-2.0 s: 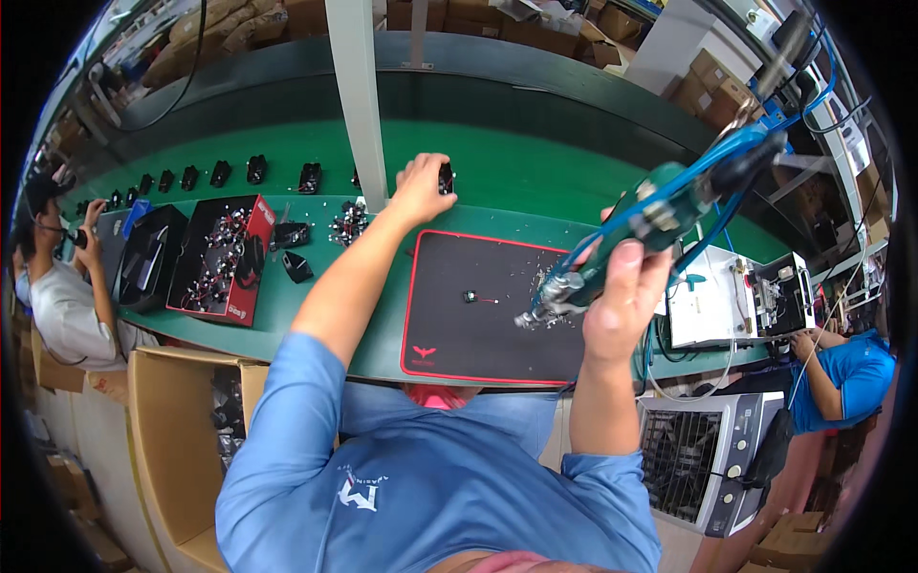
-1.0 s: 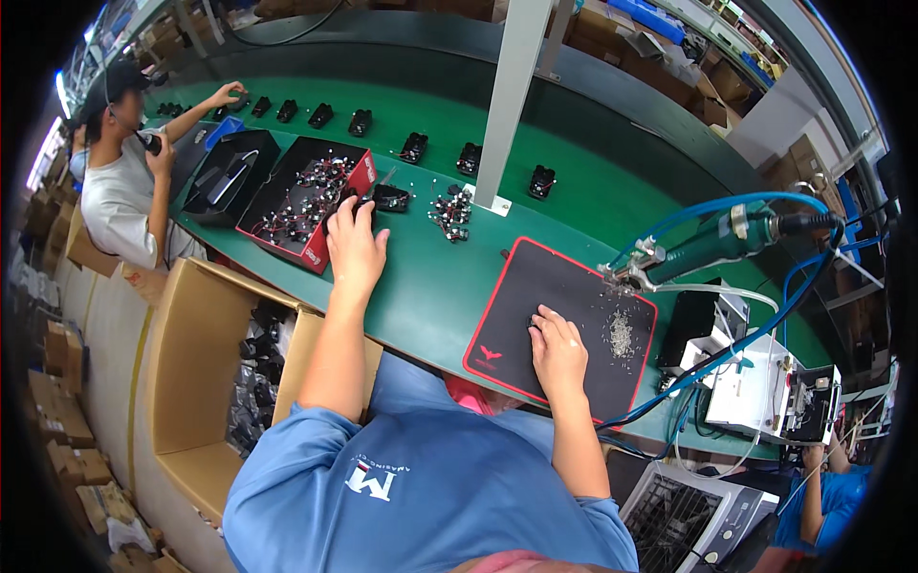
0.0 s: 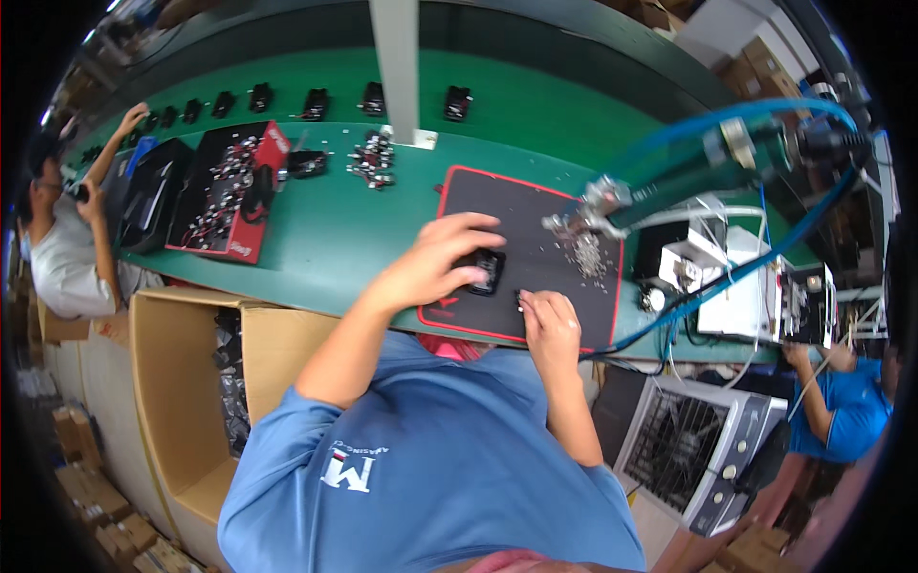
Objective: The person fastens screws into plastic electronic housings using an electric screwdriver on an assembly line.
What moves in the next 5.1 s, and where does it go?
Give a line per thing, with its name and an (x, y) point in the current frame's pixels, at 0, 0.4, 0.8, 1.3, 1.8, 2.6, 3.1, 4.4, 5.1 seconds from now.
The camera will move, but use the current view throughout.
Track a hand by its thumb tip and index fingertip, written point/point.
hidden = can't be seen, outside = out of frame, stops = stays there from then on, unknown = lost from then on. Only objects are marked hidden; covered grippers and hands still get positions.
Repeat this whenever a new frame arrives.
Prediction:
green electric screwdriver: (696, 175) (696, 175) (696, 175) (696, 175) (685, 133) (612, 222) (609, 222) (579, 210) (693, 193)
black plastic housing: (485, 271) (484, 272) (483, 272) (487, 276) (482, 268) (480, 268) (480, 266) (472, 270) (459, 253)
small wired circuit board: (519, 298) (485, 285) (484, 280) (486, 280) (482, 275) hidden hidden hidden hidden
left hand: (479, 286)/(497, 243) (479, 306)/(493, 242) (482, 299)/(498, 248) (486, 298)/(505, 247) (488, 299)/(491, 232) (492, 303)/(484, 280) (492, 299)/(487, 271) (485, 305)/(484, 245) (441, 214)/(479, 232)
right hand: (526, 303)/(526, 294) (490, 293)/(492, 286) (489, 288)/(491, 282) (492, 290)/(493, 279) (729, 156)/(662, 104) (653, 289)/(550, 189) (652, 288)/(551, 198) (617, 270)/(518, 186) (755, 241)/(660, 140)

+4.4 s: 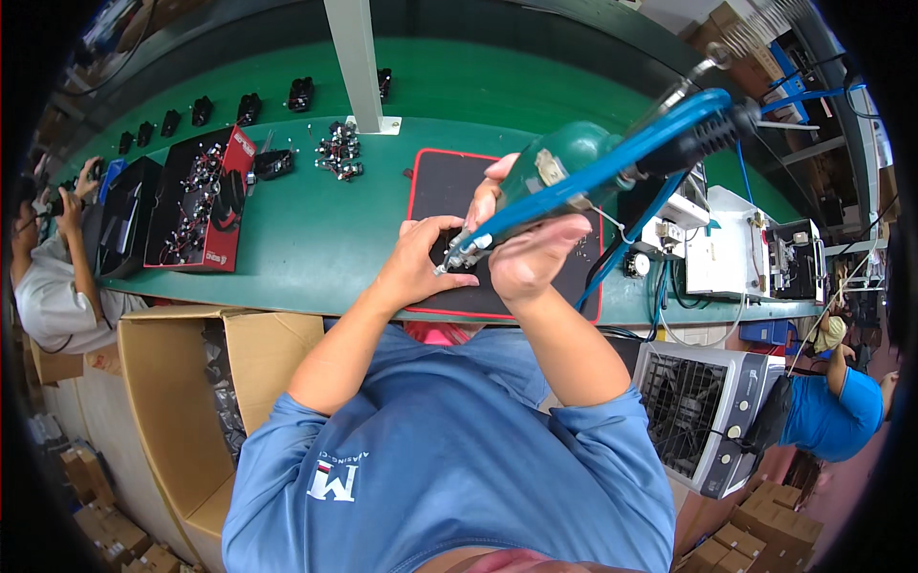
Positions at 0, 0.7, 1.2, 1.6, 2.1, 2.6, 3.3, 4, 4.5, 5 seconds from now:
green electric screwdriver: (552, 179) (668, 149) (670, 138) (662, 113) stops
black plastic housing: (450, 252) (434, 235) (446, 188) (459, 95) (414, 91) stops
left hand: (468, 287)/(461, 226) (413, 199)/(454, 213) (456, 188)/(442, 155) (455, 113)/(464, 68) (193, 359)/(184, 341) (256, 376)/(243, 363) (310, 368)/(287, 319) (304, 345)/(294, 329) (273, 364)/(252, 339) (289, 279)/(290, 226)
right hand: (597, 234)/(487, 161) (739, 193)/(630, 99) (626, 240)/(690, 182) (475, 315)/(476, 302) (341, 195)/(335, 148) (357, 212)/(355, 174) (384, 228)/(379, 195) (381, 235)/(376, 205) (379, 239)/(375, 210) (358, 190)/(355, 175)

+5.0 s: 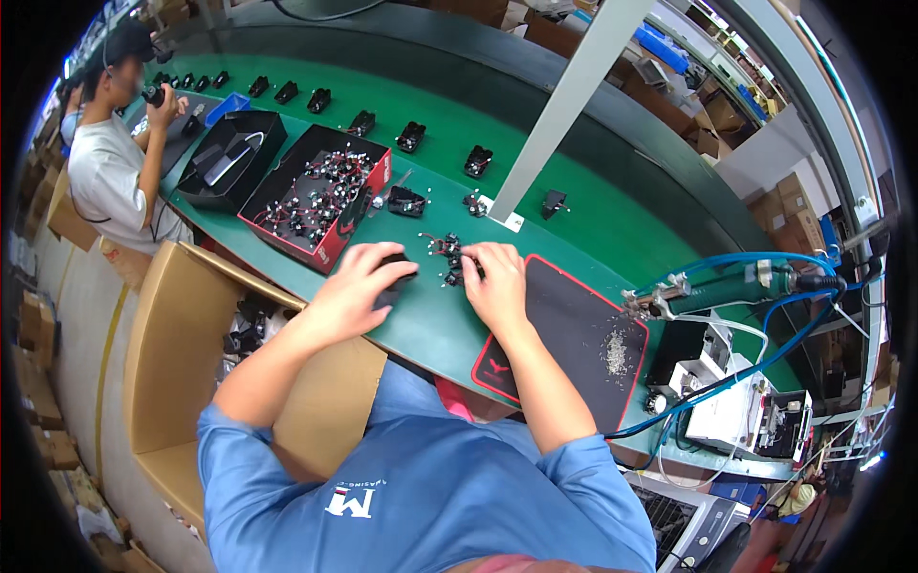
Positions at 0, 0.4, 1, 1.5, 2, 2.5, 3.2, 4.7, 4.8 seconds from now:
black plastic housing: (384, 294) (387, 291) (390, 287) (383, 274) (442, 322) (529, 350) (538, 354) (523, 354) (528, 357)
black plastic housing: (397, 266) (434, 272) (426, 260) stops
small wired circuit board: hidden hidden hidden (440, 257) (501, 336) (561, 396) (560, 386) hidden hidden
left hand: (377, 308)/(407, 266) (386, 312)/(424, 270) (393, 304)/(416, 257) (394, 276)/(396, 252) (430, 318)/(444, 285) (510, 354)/(557, 354) (534, 374)/(554, 325) (517, 373)/(544, 334) (527, 377)/(548, 338)
right hand: (467, 262)/(471, 248) (446, 251)/(455, 241) (459, 237)/(462, 236) (439, 278)/(437, 265) (493, 336)/(497, 324) (555, 409)/(559, 395) (559, 398)/(562, 388) (589, 358)/(616, 347) (673, 317)/(715, 301)

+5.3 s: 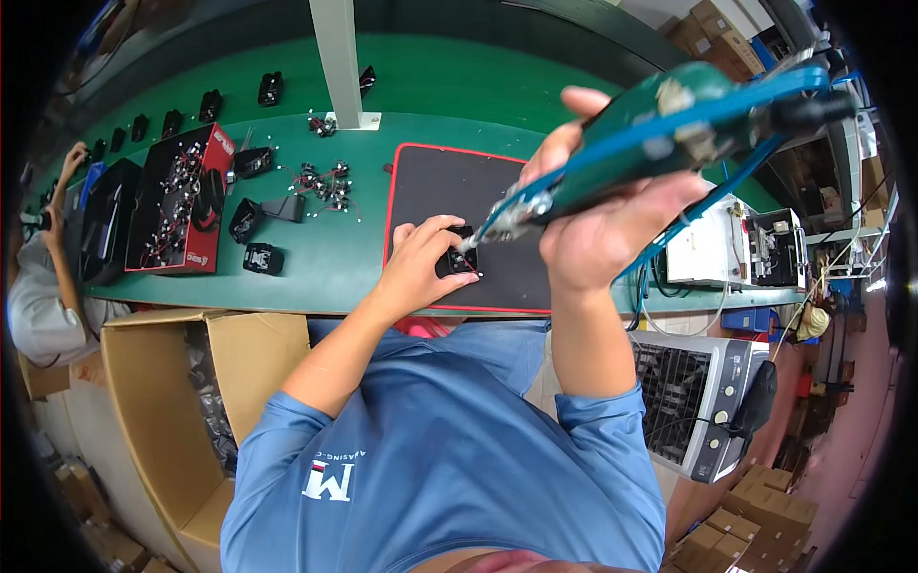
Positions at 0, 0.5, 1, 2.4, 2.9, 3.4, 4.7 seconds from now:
green electric screwdriver: (631, 150) (591, 185) (587, 188) (574, 183) (561, 183) (689, 160) (674, 105)
black plastic housing: (458, 252) (458, 254) (456, 252) (455, 260) (454, 256) (460, 133) (414, 92)
left hand: (469, 281)/(461, 247) (471, 286)/(458, 264) (470, 283)/(457, 262) (469, 290)/(466, 237) (467, 289)/(463, 232) (462, 161)/(464, 110) (301, 219)/(291, 190)
right hand: (714, 205)/(575, 96) (646, 242)/(529, 167) (641, 247)/(529, 163) (623, 241)/(510, 156) (608, 241)/(499, 165) (725, 205)/(653, 115) (353, 206)/(354, 192)

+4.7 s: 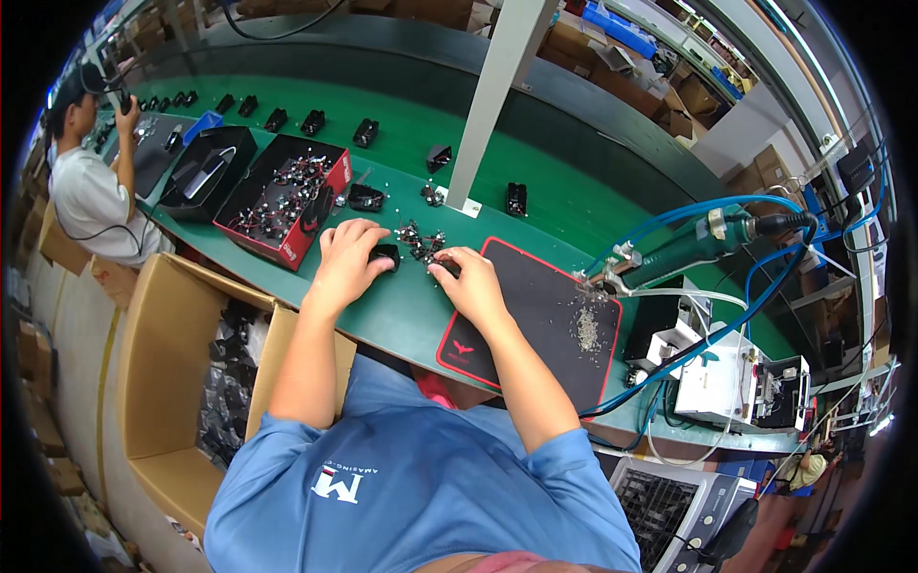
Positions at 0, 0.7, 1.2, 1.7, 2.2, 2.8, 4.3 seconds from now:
green electric screwdriver: (691, 246) (691, 246) (691, 246) (691, 246) (691, 246) (691, 246) (645, 285)
black plastic housing: (383, 256) (477, 321) (508, 319) (513, 334) (508, 332) (511, 334) (503, 334)
small wired circuit board: (442, 265) (522, 376) (517, 376) (518, 382) (515, 367) hidden (495, 345)
left hand: (383, 263)/(385, 235) (442, 305)/(464, 295) (475, 338)/(476, 279) (484, 363)/(500, 309) (490, 364)/(510, 312) (488, 365)/(510, 317) (496, 363)/(496, 339)
right hand: (431, 270)/(436, 258) (516, 374)/(523, 367) (515, 385)/(519, 370) (518, 389)/(522, 377) (519, 375)/(520, 366) (494, 358)/(499, 352) (686, 311)/(632, 239)

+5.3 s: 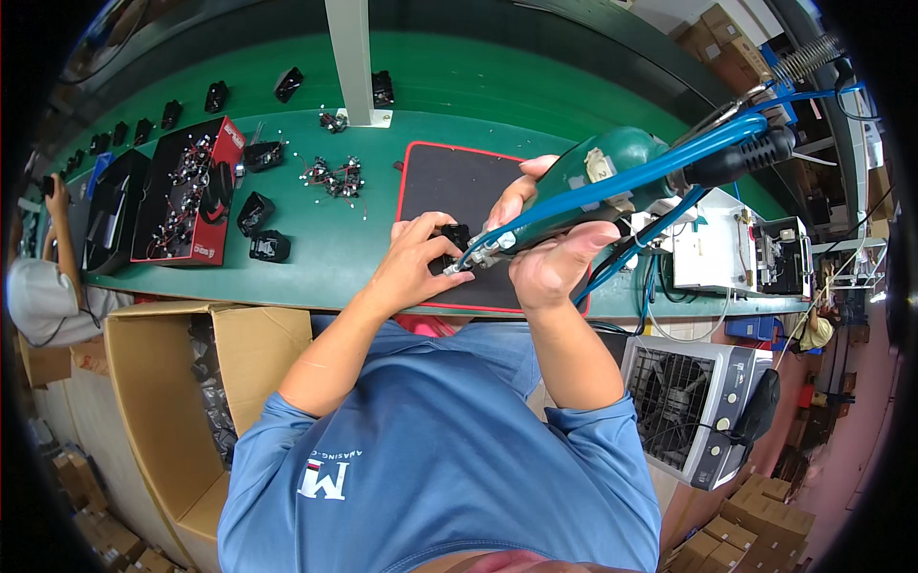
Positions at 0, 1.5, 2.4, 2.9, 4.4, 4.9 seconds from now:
green electric screwdriver: (581, 186) (574, 159) (567, 144) (649, 170) (702, 138) (702, 138)
black plastic housing: (448, 248) (451, 252) (454, 250) (440, 91) (423, 87) (423, 87)
black plastic housing: (254, 212) (254, 212) (254, 212) (254, 212) (266, 194) (261, 198)
left hand: (466, 280)/(458, 257) (465, 283)/(460, 221) (465, 282)/(463, 219) (445, 115)/(447, 67) (286, 199)/(263, 175) (287, 200)/(267, 178)
right hand: (620, 247)/(523, 157) (641, 222)/(513, 127) (620, 197)/(524, 121) (619, 191)/(644, 138) (344, 165)/(346, 158) (349, 161)/(348, 155)

